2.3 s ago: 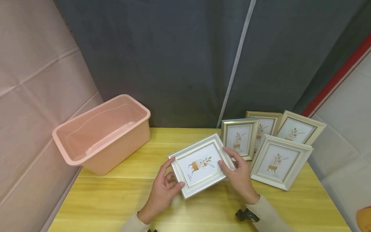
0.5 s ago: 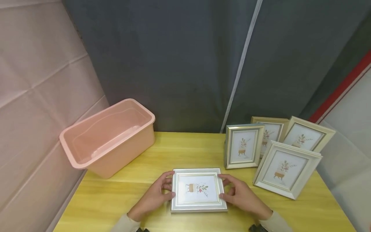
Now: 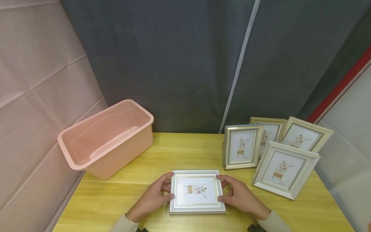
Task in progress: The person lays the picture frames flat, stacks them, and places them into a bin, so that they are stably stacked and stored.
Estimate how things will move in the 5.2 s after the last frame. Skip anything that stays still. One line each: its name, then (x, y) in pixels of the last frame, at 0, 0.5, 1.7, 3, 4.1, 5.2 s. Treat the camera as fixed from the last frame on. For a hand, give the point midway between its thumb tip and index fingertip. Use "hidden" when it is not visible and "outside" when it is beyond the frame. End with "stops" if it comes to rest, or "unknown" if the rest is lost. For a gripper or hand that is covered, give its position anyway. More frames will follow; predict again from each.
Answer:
right hand: (217, 189) (218, 190) (239, 172) (310, 144) (296, 150) (296, 157)

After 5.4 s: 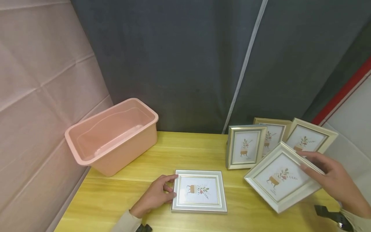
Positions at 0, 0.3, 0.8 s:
white picture frame: (281, 177) (277, 177) (268, 177)

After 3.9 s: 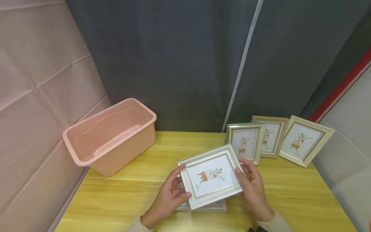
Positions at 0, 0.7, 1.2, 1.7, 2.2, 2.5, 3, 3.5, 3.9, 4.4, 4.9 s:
white picture frame: (211, 177) (208, 180) (202, 185) (199, 187) stops
left hand: (187, 181) (183, 179) (176, 179) stops
right hand: (237, 164) (232, 170) (224, 178) (221, 181) (221, 181) (221, 182) (221, 183) (221, 182) (221, 182) (225, 178) (247, 146)

